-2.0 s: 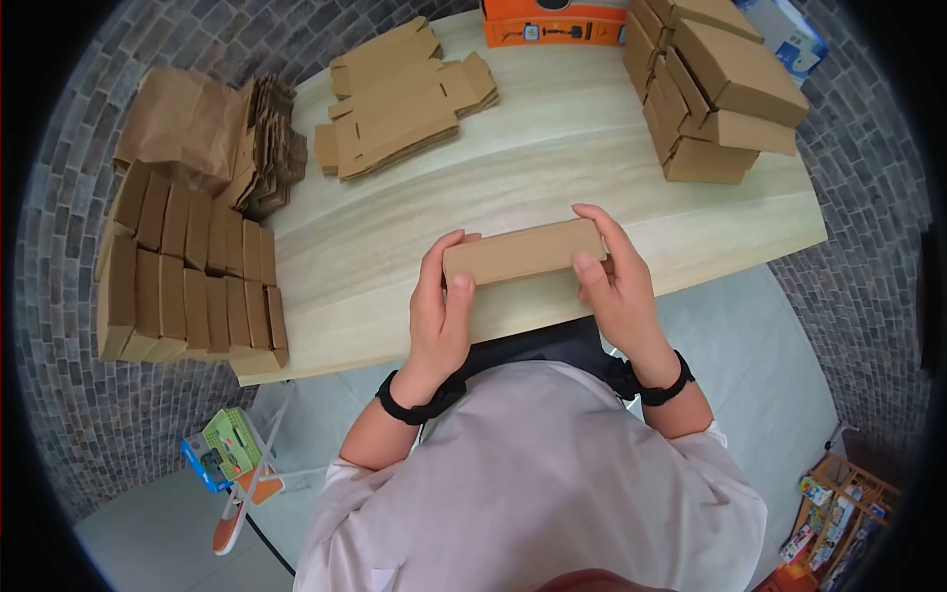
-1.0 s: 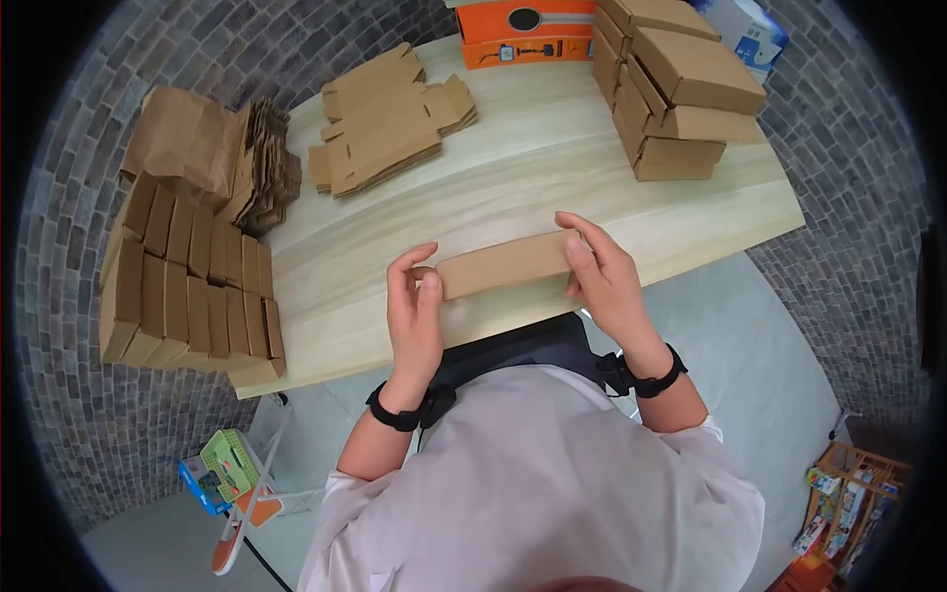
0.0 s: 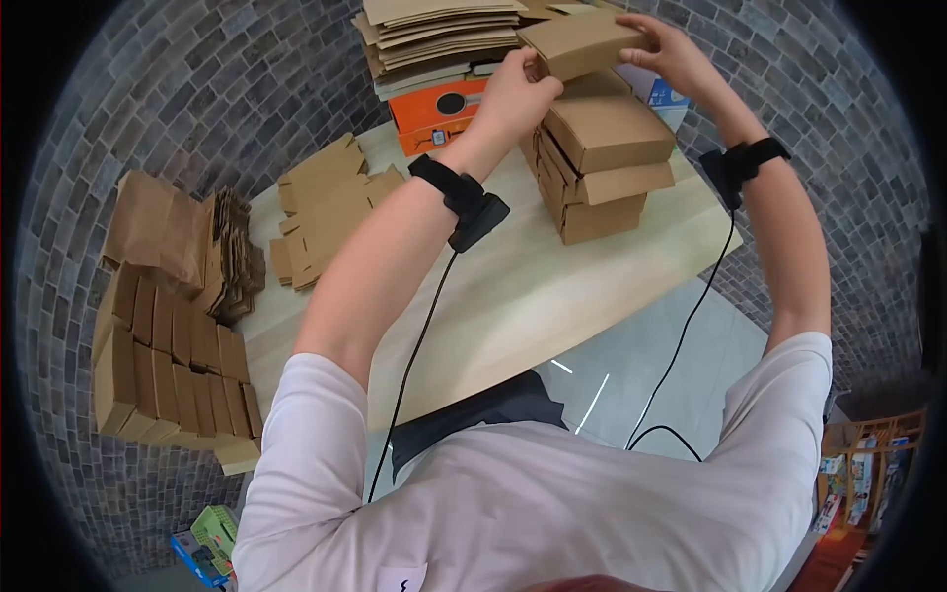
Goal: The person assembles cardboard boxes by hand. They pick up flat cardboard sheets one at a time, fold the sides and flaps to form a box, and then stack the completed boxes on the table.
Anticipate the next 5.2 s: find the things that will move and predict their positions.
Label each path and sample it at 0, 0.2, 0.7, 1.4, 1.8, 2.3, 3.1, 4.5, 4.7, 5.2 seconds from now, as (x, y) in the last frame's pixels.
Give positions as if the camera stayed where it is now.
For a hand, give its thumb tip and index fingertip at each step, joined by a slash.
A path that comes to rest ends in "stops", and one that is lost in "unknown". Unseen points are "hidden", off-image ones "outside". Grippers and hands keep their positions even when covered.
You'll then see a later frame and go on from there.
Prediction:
brown cardboard box: (583, 43) (577, 54) (573, 59) (569, 66) stops
foldable brown cardboard box blank: (331, 209) (331, 209) (331, 209) (331, 209) (331, 209) (329, 208) (327, 212) (379, 354) (382, 353) (398, 356)
left hand: (560, 85)/(544, 54) (556, 91)/(536, 61) (539, 98)/(517, 59) (317, 250)/(307, 230) (305, 269)/(291, 255) (306, 272)/(291, 258) (292, 276)/(278, 262) (315, 423)/(330, 408) (341, 414)/(345, 407) (364, 412)/(334, 384)
right hand: (622, 53)/(619, 19) (611, 63)/(608, 33) (620, 73)/(624, 39) (414, 234)/(406, 211) (401, 219)/(409, 193) (408, 228)/(407, 197) (399, 222)/(407, 195) (489, 356)/(499, 363) (469, 354)/(481, 362) (461, 367)/(452, 334)

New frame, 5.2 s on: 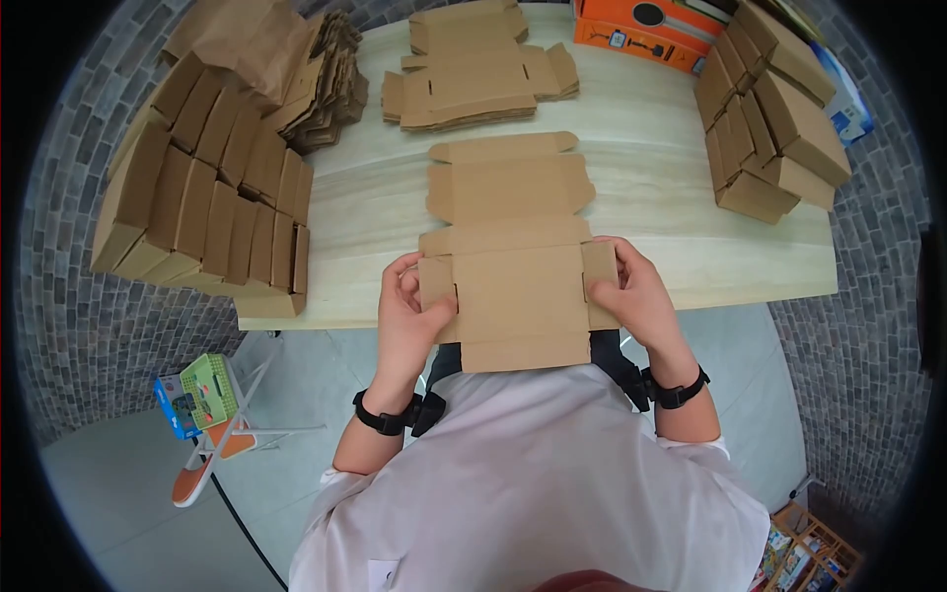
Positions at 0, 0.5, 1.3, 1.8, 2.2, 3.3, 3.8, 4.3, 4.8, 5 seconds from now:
foldable brown cardboard box blank: (516, 244) (512, 247) (518, 235) (521, 245) (524, 251) (521, 233) (511, 245) (512, 283) (522, 305) (511, 281)
left hand: (453, 298)/(424, 253) (443, 301)/(448, 254) (457, 255)/(442, 222) (447, 259)/(437, 225) (462, 279)/(436, 237) (446, 245)/(446, 210) (404, 253)/(429, 215) (440, 314)/(441, 261) (451, 303)/(465, 260) (411, 285)/(440, 275)
right hand: (591, 284)/(589, 244) (590, 285)/(576, 233) (585, 271)/(586, 222) (583, 265)/(599, 221) (586, 300)/(606, 231) (592, 278)/(607, 213) (599, 291)/(598, 225) (598, 298)/(591, 240) (593, 310)/(595, 240) (591, 316)/(592, 246)

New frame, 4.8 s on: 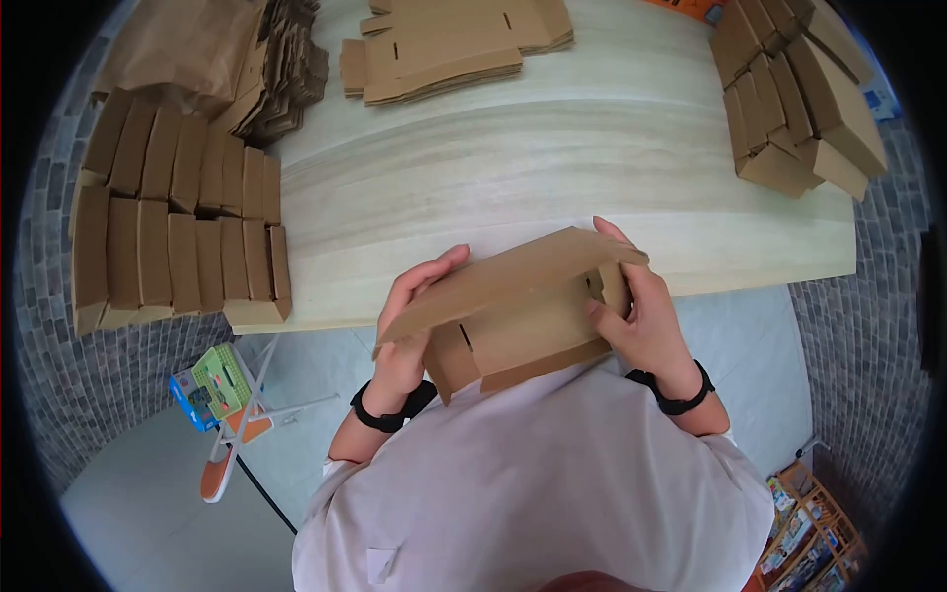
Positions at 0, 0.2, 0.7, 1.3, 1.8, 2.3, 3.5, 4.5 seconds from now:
foldable brown cardboard box blank: (515, 308) (502, 277) (514, 246) (527, 282) (529, 239) (504, 186) (487, 222) (494, 236)
left hand: (431, 321)/(447, 258) (390, 293)/(423, 271) (412, 234)/(444, 220) (452, 315)/(452, 246) (462, 203)/(464, 183) (407, 156)/(432, 145) (422, 233)/(426, 211) (424, 240)/(429, 207)
right hand: (595, 306)/(598, 225) (593, 314)/(594, 231) (572, 269)/(593, 200) (574, 312)/(601, 223) (564, 287)/(632, 180) (603, 210)/(603, 164) (588, 237)/(584, 183) (580, 269)/(550, 225)

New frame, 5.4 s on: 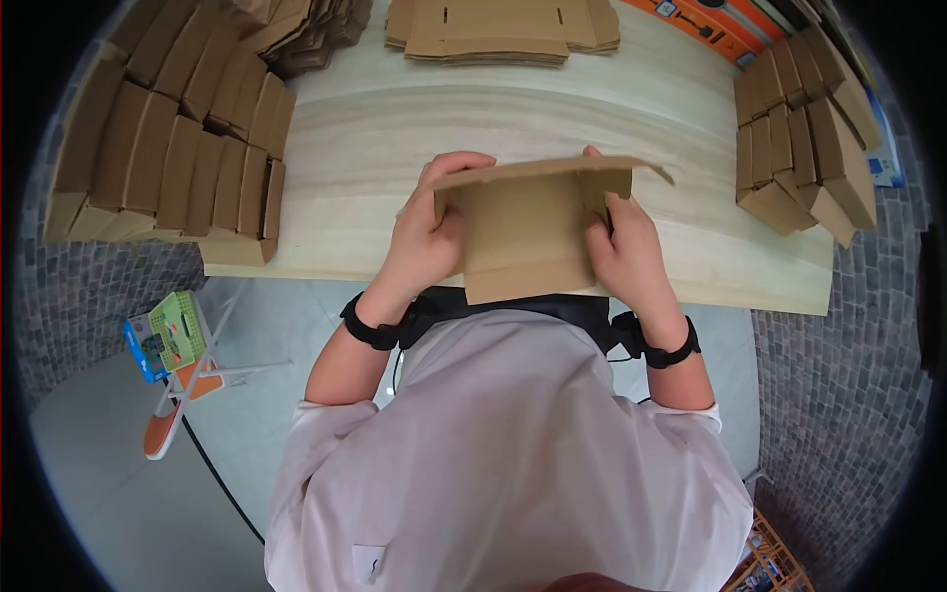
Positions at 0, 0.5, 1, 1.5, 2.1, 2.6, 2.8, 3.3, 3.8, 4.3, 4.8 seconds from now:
foldable brown cardboard box blank: (525, 222) (536, 258) (532, 263) (522, 263) (527, 235) stops
left hand: (460, 211)/(485, 170) (480, 260)/(505, 205) (472, 276)/(475, 229) (454, 309)/(484, 261) (478, 267)/(482, 219) (414, 184)/(432, 174) (450, 197)/(452, 171) (436, 246)/(452, 156) (429, 239)/(455, 170) (421, 255)/(461, 207) (437, 248)/(467, 222)
right hand: (601, 222)/(590, 164) (590, 253)/(588, 191) (584, 264)/(585, 206) (590, 300)/(574, 234) (572, 304)/(585, 213) (562, 283)/(572, 208) (588, 254)/(607, 189) (627, 252)/(604, 178) (622, 240)/(588, 191) (611, 241)/(582, 204) (616, 235)/(585, 208)

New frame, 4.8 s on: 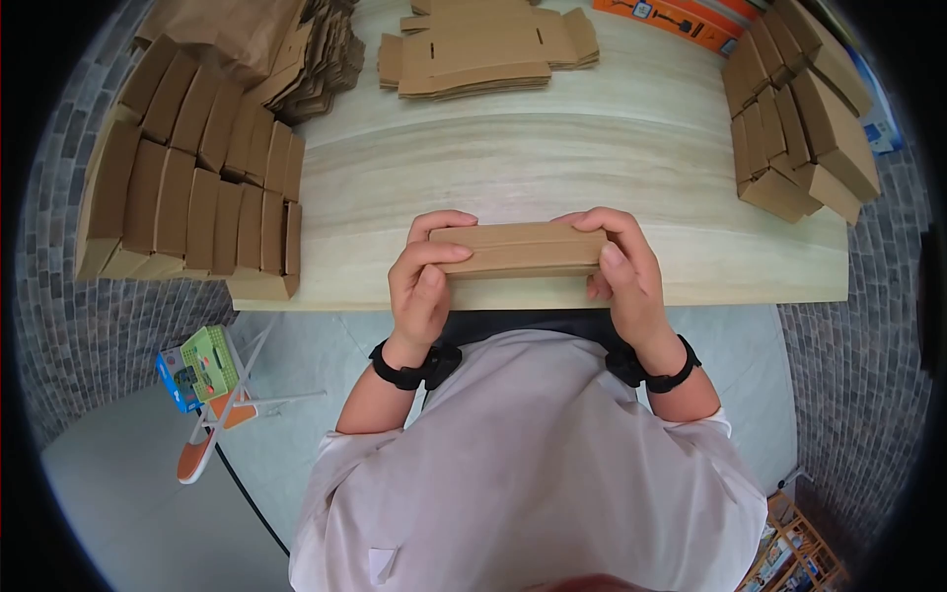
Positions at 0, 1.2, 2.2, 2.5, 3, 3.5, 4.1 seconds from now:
foldable brown cardboard box blank: (518, 252) (512, 254) (771, 154) hidden (854, 126) stops
left hand: (435, 275)/(463, 249) (396, 267)/(417, 209) (669, 205)/(670, 73) (863, 136)/(844, 63) (842, 136)/(806, 69) (490, 53)/(494, 37) (393, 76)/(376, 64)
right hand: (603, 246)/(574, 223) (590, 284)/(603, 210) (828, 221)/(845, 177) unknown

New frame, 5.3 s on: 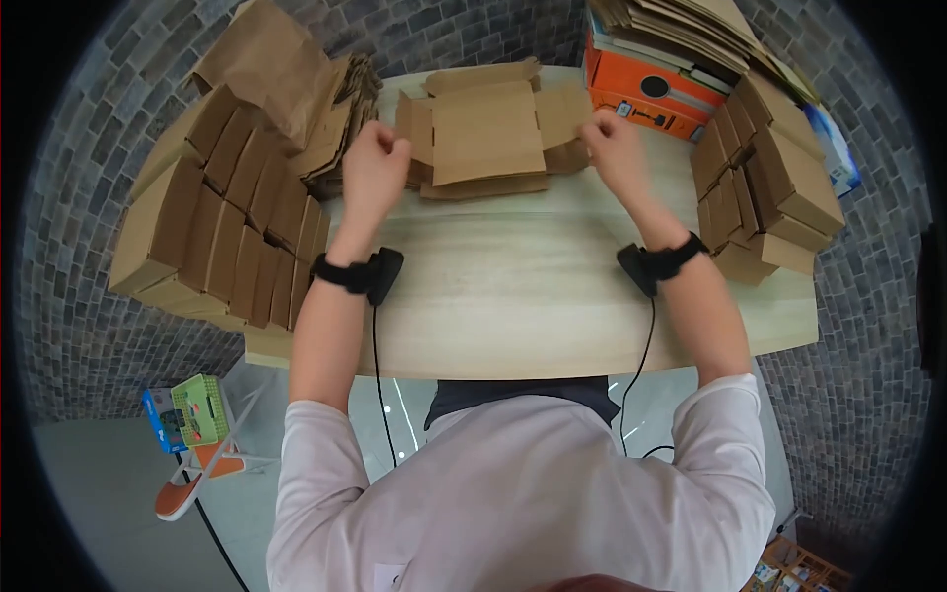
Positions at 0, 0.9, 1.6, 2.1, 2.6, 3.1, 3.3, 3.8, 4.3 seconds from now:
foldable brown cardboard box blank: (487, 129) (515, 260) (516, 274) (512, 264) (510, 257) (503, 257) (504, 260) (510, 275) (518, 304)
left hand: (398, 145)/(392, 147) (432, 294)/(426, 257) (435, 307)/(440, 268) (435, 283)/(445, 264) (437, 257)/(437, 240) (453, 263)/(451, 244) (439, 268)/(445, 250) (446, 273)/(452, 258) (458, 297)/(462, 249)
right hand: (583, 131)/(582, 134) (597, 286)/(580, 272) (598, 288)/(578, 271) (594, 286)/(570, 259) (591, 286)/(570, 241) (583, 292)/(563, 235) (583, 296)/(573, 234) (585, 293)/(567, 245) (569, 289)/(556, 245)

